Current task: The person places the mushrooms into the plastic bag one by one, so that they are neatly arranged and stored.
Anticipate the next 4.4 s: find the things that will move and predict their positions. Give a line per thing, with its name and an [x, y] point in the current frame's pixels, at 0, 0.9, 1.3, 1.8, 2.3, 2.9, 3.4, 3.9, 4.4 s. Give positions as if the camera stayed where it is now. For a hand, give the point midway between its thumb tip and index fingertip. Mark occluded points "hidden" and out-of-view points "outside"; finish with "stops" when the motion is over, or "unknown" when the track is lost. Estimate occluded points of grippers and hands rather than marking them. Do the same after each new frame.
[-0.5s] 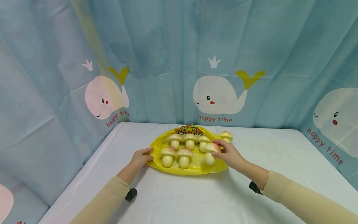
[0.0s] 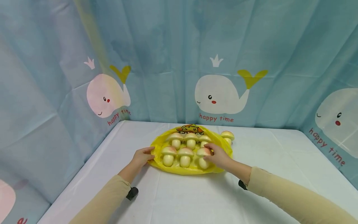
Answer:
toy mushroom with pale yellow cap: [227, 136] [227, 136] [227, 136] [227, 136] [227, 136] [227, 136] [227, 136] [230, 137] [235, 138]
right hand: [201, 153] [199, 154] [200, 153] [209, 146] [224, 135] [225, 133] [223, 133] [226, 135] [232, 132]

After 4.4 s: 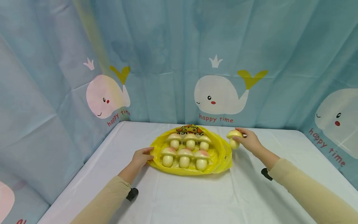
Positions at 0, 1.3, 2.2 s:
toy mushroom with pale yellow cap: [234, 139] [215, 150] [213, 153]
right hand: [231, 133] [212, 145] [211, 149]

